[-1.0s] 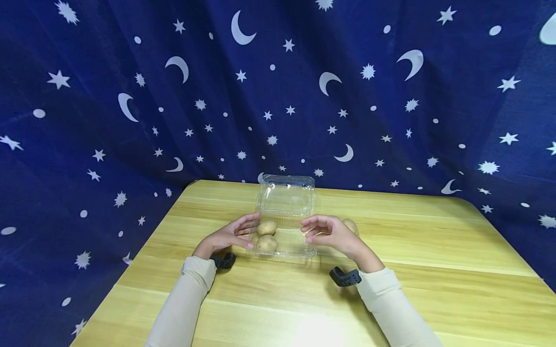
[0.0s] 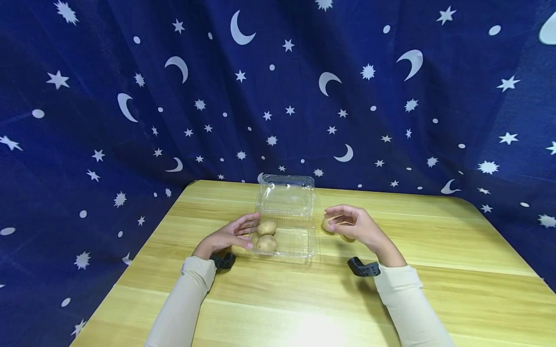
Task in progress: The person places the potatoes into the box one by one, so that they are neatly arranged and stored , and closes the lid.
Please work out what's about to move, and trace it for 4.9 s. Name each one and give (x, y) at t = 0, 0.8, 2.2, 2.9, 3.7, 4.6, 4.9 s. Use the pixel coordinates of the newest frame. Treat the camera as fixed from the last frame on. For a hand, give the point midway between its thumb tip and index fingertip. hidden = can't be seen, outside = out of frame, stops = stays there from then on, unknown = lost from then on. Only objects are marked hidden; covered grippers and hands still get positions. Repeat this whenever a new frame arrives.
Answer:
oval potato: (348, 233) (348, 233) (348, 233) (349, 228) (353, 227) (356, 226) (358, 223)
right hand: (335, 222) (350, 215) (360, 222) (355, 228) (361, 225) (365, 225) (370, 223)

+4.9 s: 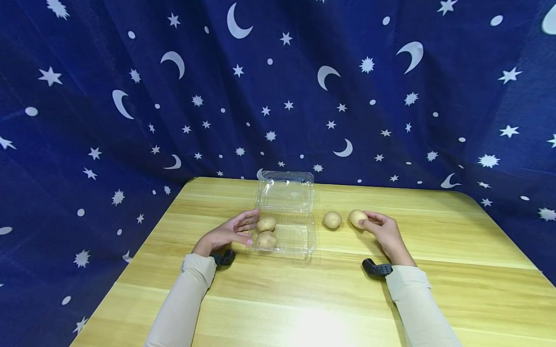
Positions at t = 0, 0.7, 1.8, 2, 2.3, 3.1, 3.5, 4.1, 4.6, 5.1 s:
oval potato: (358, 219) (351, 214) (332, 217) (330, 218) (327, 219) (318, 221) (313, 222) (307, 225) (303, 227) (298, 230)
right hand: (369, 218) (361, 213) (344, 216) (343, 217) (338, 218) (328, 222) (322, 224) (316, 227) (313, 229) (308, 231)

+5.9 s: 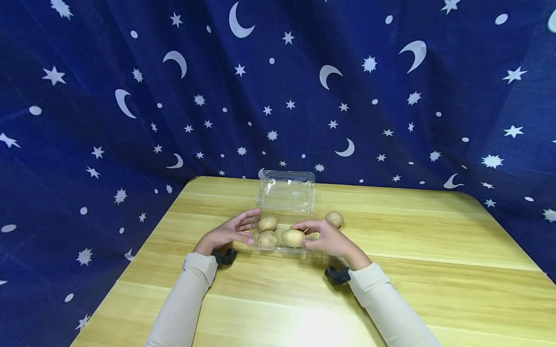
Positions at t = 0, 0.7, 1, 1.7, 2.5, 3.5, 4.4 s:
right hand: (302, 239) (298, 241) (296, 242) (296, 243) (302, 236) (317, 220) (339, 209)

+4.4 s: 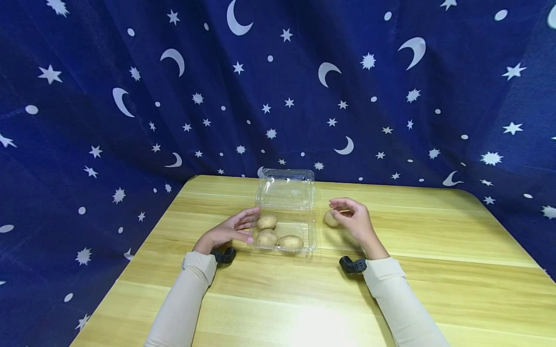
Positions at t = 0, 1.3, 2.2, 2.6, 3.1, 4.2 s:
round potato: (332, 219) (333, 219) (334, 219) (333, 216) (329, 213) (315, 214)
right hand: (338, 208) (343, 216) (342, 219) (341, 216) (338, 213) (324, 215)

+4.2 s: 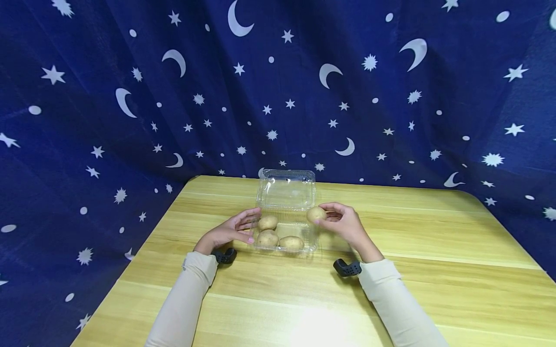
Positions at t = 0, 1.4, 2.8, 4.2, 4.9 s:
round potato: (316, 215) (302, 219) (291, 221) (288, 227) (284, 230)
right hand: (325, 215) (309, 219) (297, 221) (293, 227) (292, 228)

